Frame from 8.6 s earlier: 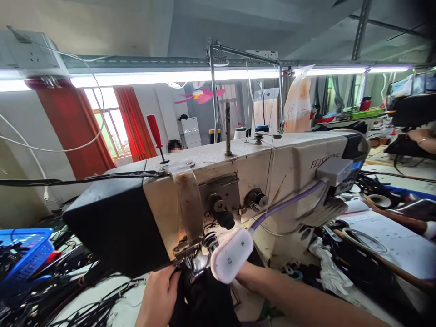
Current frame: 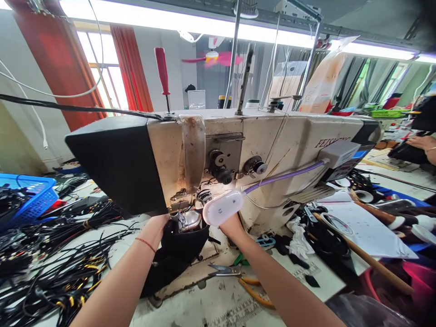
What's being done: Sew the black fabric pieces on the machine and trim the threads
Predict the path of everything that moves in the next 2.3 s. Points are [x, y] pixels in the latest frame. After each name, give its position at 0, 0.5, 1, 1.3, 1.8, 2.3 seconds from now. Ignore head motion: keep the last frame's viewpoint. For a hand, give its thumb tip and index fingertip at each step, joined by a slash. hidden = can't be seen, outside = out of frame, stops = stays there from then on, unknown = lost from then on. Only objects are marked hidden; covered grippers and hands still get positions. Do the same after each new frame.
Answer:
black fabric piece: [176, 254] [175, 255] [172, 258] [158, 273] [176, 251] [179, 249]
right hand: [212, 208]/[211, 205] [209, 203]/[212, 205] [258, 239]/[256, 232] [258, 243]/[251, 236] [196, 242]/[196, 248] [193, 243]/[187, 242]

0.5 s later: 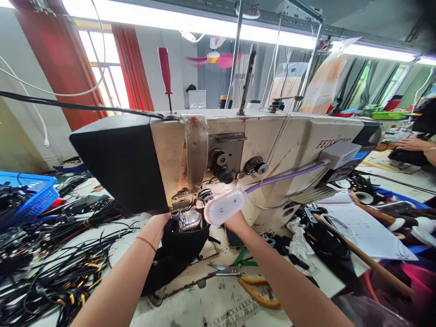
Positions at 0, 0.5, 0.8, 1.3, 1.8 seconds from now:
black fabric piece: [176, 254] [173, 257] [158, 272] [176, 251] [180, 249]
right hand: [209, 203]/[212, 205] [258, 240]/[256, 232] [258, 244]/[252, 237] [196, 241]/[196, 248] [194, 243]/[188, 242]

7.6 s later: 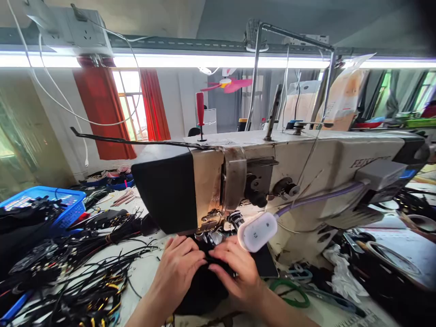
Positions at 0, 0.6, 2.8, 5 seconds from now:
black fabric piece: [203, 291] [206, 273] [206, 264] [195, 273]
left hand: [201, 255]/[204, 263] [202, 244]/[201, 252] [199, 245]/[196, 260] [180, 217]/[179, 217]
right hand: [216, 264]/[212, 257] [216, 250]/[216, 245] unknown

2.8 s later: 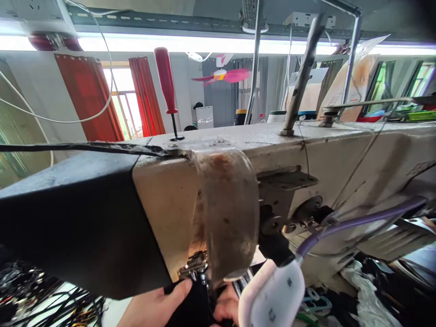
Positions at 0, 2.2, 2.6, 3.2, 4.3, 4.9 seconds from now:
black fabric piece: [194, 307] [183, 310] [193, 322] outside [192, 311] [193, 306]
left hand: [185, 279]/[182, 299] [168, 231]/[168, 230] unknown

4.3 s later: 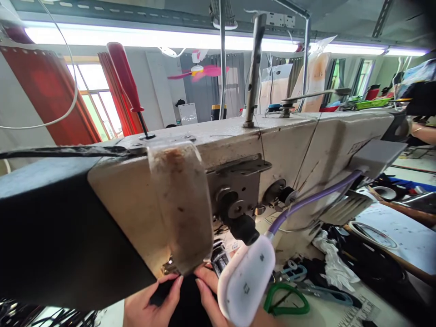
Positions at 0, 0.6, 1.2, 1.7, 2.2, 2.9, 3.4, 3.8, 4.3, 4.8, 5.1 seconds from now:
black fabric piece: [187, 304] [187, 299] [185, 301] [185, 306] [186, 310] [188, 326] [189, 322] [186, 323] [190, 306] [191, 306] [194, 320]
right hand: [206, 290]/[196, 288] [206, 283]/[193, 277] [212, 285]/[208, 272] [219, 305]/[218, 311] [216, 303]/[220, 311] [218, 303]/[216, 304] [219, 306]/[209, 309] [217, 316]/[206, 311] [227, 326]/[214, 326] [231, 321]/[218, 322] [227, 317]/[217, 318]

